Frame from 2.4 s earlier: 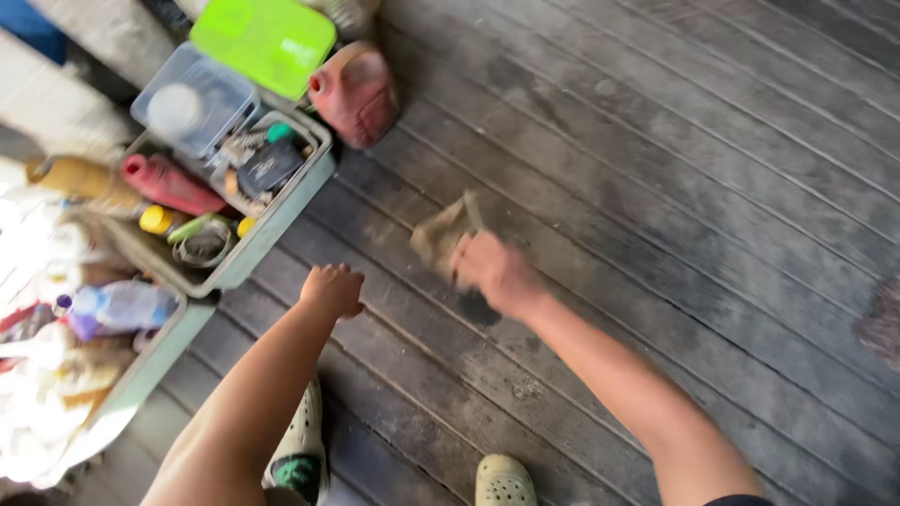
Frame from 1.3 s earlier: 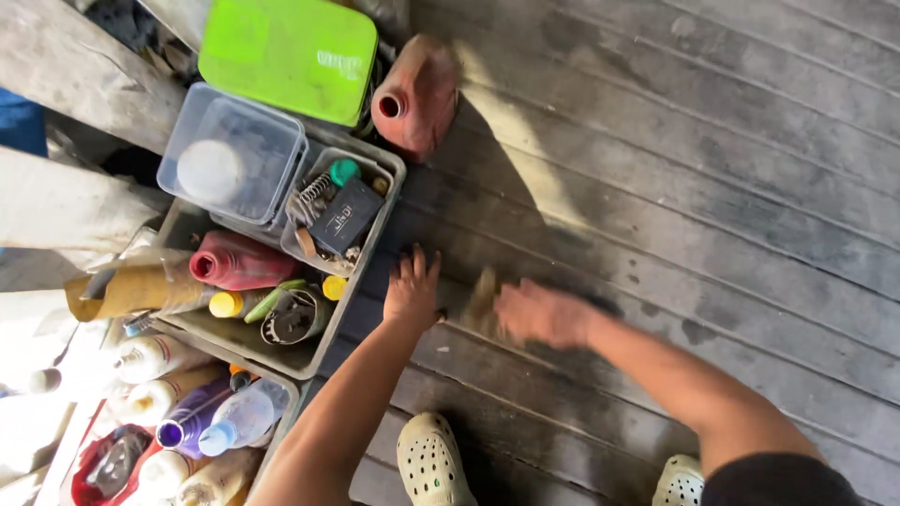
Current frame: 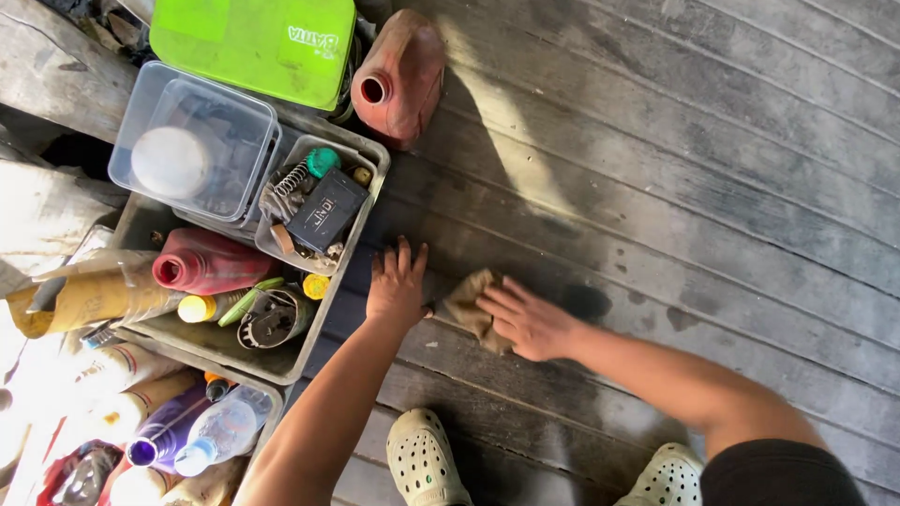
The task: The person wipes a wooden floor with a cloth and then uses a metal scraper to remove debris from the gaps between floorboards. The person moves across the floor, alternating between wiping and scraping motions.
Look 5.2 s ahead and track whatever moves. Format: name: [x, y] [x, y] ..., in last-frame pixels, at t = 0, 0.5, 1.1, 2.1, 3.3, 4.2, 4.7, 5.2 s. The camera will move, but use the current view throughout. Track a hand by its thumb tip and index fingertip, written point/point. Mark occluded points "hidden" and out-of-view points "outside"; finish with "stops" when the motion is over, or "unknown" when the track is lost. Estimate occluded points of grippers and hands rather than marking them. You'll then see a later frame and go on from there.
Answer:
brown cloth rag: [475, 308] [563, 160] [660, 229] [739, 236] [759, 236] [687, 236] [647, 142] [589, 136]
left hand: [428, 314]/[422, 249] [421, 314]/[420, 248] [488, 323]/[508, 260] [563, 332]/[590, 270] [572, 350]/[590, 289] [571, 339]/[582, 279] [524, 312]/[532, 239] [529, 309]/[535, 239]
right hand: [510, 331]/[501, 315] [579, 196]/[569, 183] [659, 269]/[650, 250] [728, 268]/[716, 260] [733, 268]/[738, 254] [705, 278]/[683, 263] [636, 174]/[637, 159] [602, 169]/[587, 155]

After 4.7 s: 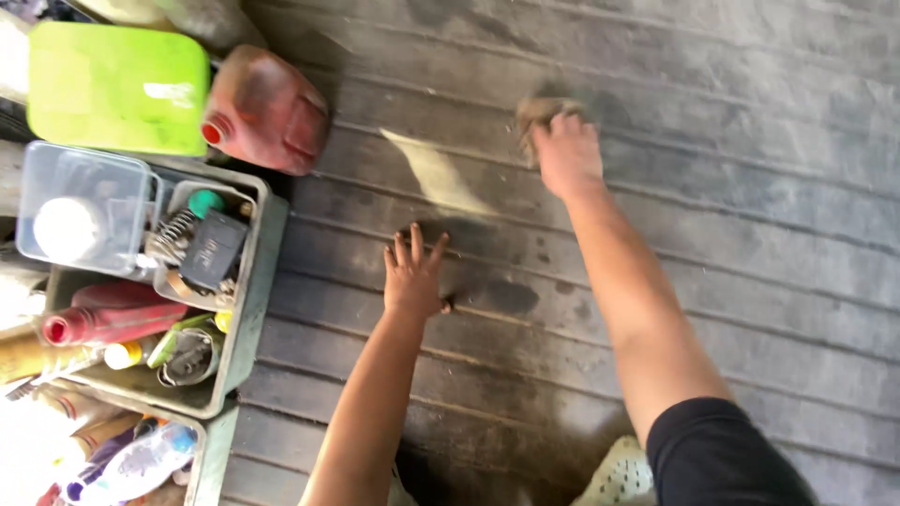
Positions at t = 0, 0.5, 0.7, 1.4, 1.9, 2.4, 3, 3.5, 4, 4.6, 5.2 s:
brown cloth rag: [541, 119] [489, 122] [492, 101] [617, 220] [687, 193] outside [832, 452] [822, 357] outside [697, 180] [682, 235]
left hand: [447, 312]/[444, 238] [449, 309]/[443, 238] [448, 311]/[442, 239] [457, 306]/[446, 236] [527, 325]/[529, 278] [624, 262]/[640, 231] [729, 293]/[731, 275] [669, 196]/[669, 177] [714, 148]/[720, 127] [658, 118]/[662, 94] [590, 110]/[597, 86]
right hand: [536, 155]/[537, 139] [507, 155]/[495, 142] [510, 143]/[507, 133] [625, 267]/[612, 251] [669, 216]/[676, 209] [872, 496]/outside [807, 469]/[829, 468] [779, 369]/[802, 359] [872, 364]/outside [698, 186]/[710, 178] [641, 241]/[681, 239]

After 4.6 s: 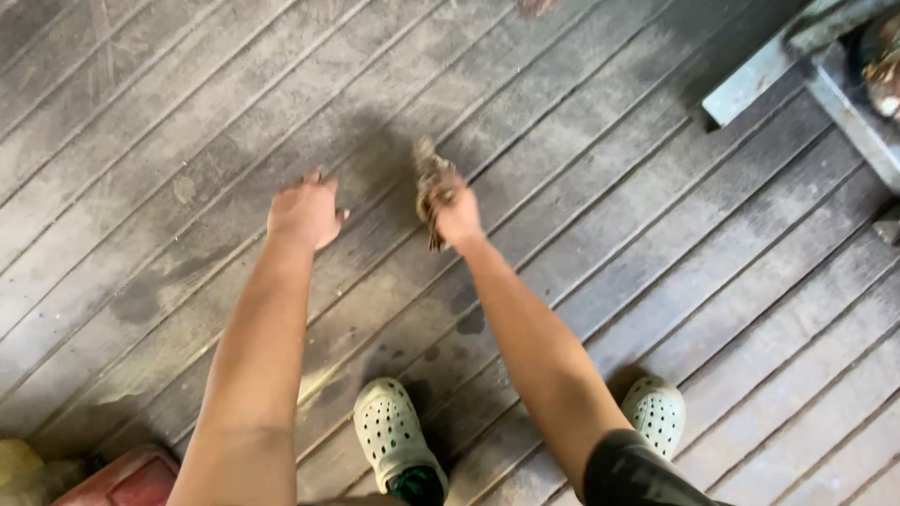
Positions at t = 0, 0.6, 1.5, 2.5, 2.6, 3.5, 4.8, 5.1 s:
brown cloth rag: [432, 186] [473, 216] [407, 190] [284, 193] [359, 192] [354, 309] [90, 224] [158, 360]
left hand: [344, 214]/[332, 192] [304, 255]/[291, 233] [307, 315]/[269, 260] [258, 389]/[204, 359] [262, 391]/[204, 370] [271, 384]/[213, 368] [187, 404]/[146, 392] [171, 399]/[130, 394]
right hand: [437, 189]/[438, 176] [458, 246]/[473, 222] [412, 189]/[417, 185] [307, 183]/[317, 174] [378, 199]/[397, 186] [351, 314]/[375, 297] [112, 224]/[104, 221] [183, 340]/[169, 349]

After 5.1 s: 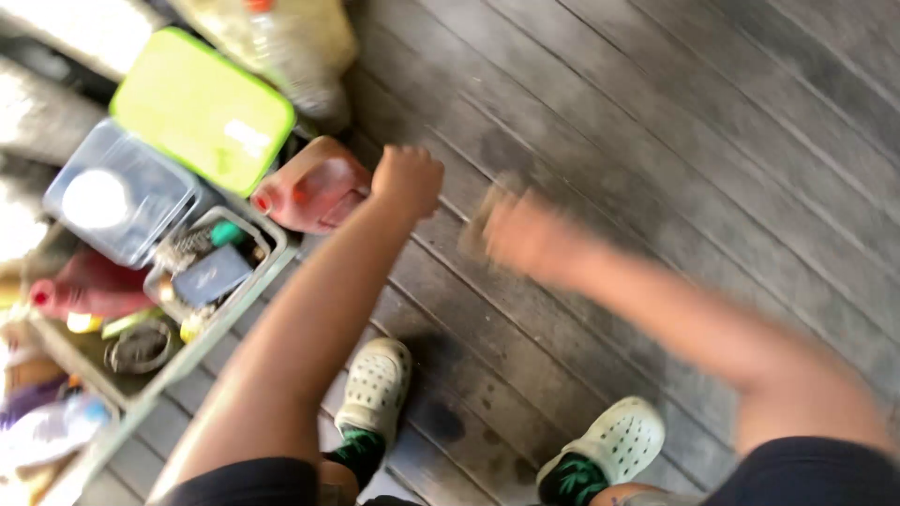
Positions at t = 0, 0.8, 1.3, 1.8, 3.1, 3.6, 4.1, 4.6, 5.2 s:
brown cloth rag: [487, 218] [497, 194] [538, 170] [449, 308] [481, 103] [510, 124] [491, 307] [538, 135] [661, 61]
left hand: [431, 209]/[430, 171] [419, 296]/[398, 241] [420, 290]/[401, 239] [422, 292]/[401, 239] [418, 295]/[400, 236] [415, 296]/[403, 236] [414, 295]/[402, 238] [455, 237]/[429, 192] [499, 231]/[490, 186]
right hand: [509, 239]/[497, 225] [528, 236]/[521, 219] [536, 211]/[545, 185] [467, 315]/[455, 307] [506, 145]/[483, 133] [519, 147]/[508, 143] [509, 313]/[493, 313] [569, 169]/[552, 146] [682, 105]/[671, 72]

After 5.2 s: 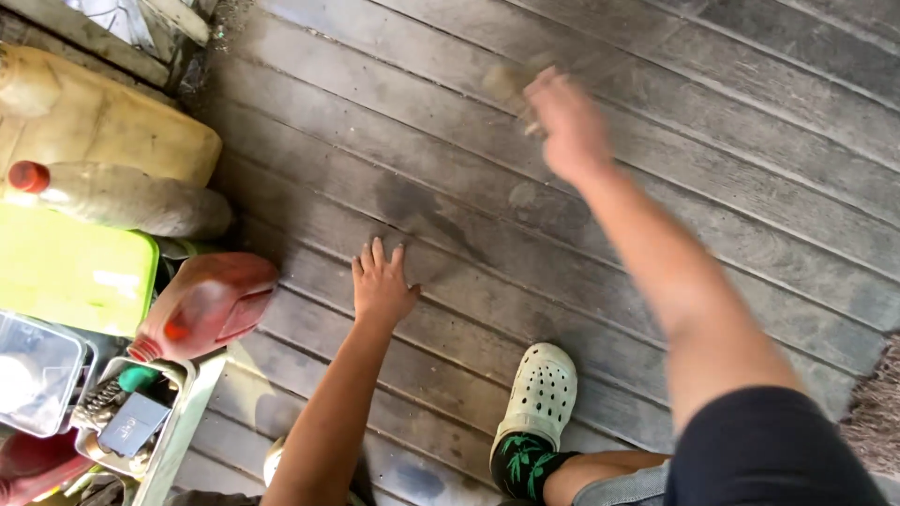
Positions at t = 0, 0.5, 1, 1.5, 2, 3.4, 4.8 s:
brown cloth rag: [516, 89] [690, 220] [439, 82] [815, 265] [428, 123] [483, 175] [504, 198]
left hand: [421, 288]/[399, 245] [436, 271]/[421, 213] [360, 251]/[357, 200] [371, 224]/[373, 183] [338, 163]/[339, 132] [310, 209]/[317, 158] [301, 207]/[308, 163]
right hand: [553, 127]/[530, 98] [649, 253]/[670, 231] [453, 107]/[455, 81] [790, 269]/[829, 265] [447, 167]/[438, 130] [462, 182]/[467, 172] [483, 209]/[506, 200]

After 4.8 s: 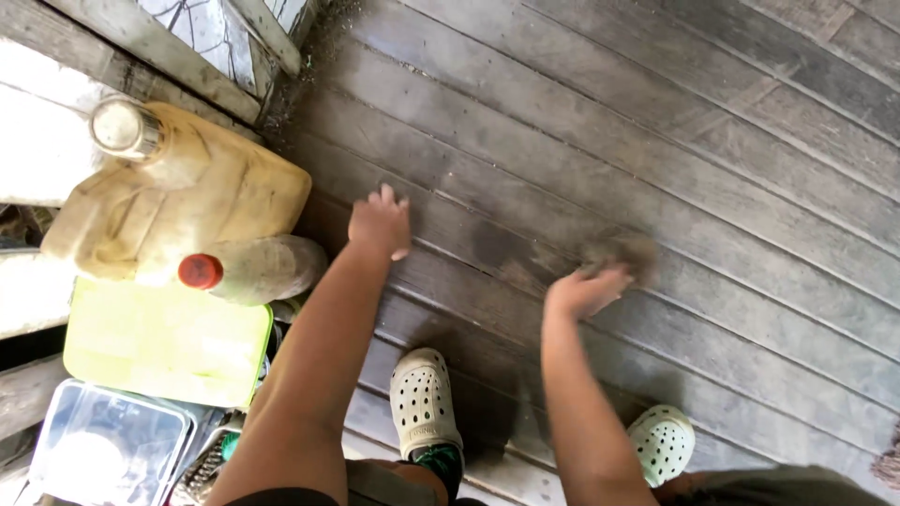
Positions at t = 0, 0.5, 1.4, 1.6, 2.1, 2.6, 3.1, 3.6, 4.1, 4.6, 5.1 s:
brown cloth rag: [622, 257] [470, 149] [556, 208] [718, 221] [887, 372] [733, 214] outside [833, 202] [849, 249] outside [851, 252]
left hand: [397, 253]/[401, 205] [408, 209]/[405, 210] [498, 204]/[493, 180] [531, 213]/[530, 194] [661, 293]/[683, 244] [646, 305]/[669, 246] [645, 307]/[669, 246] [646, 305]/[669, 246] [628, 269]/[638, 235] [757, 237]/[766, 200] [845, 279]/[893, 225]
right hand: [599, 267]/[622, 259] [500, 178]/[511, 155] [571, 233]/[561, 216] [733, 243]/[722, 216] [880, 367]/outside [749, 248]/[739, 224] [898, 299]/outside [814, 232]/[812, 217] [838, 282]/[850, 277] [871, 290]/[894, 280] [840, 262]/[847, 238]

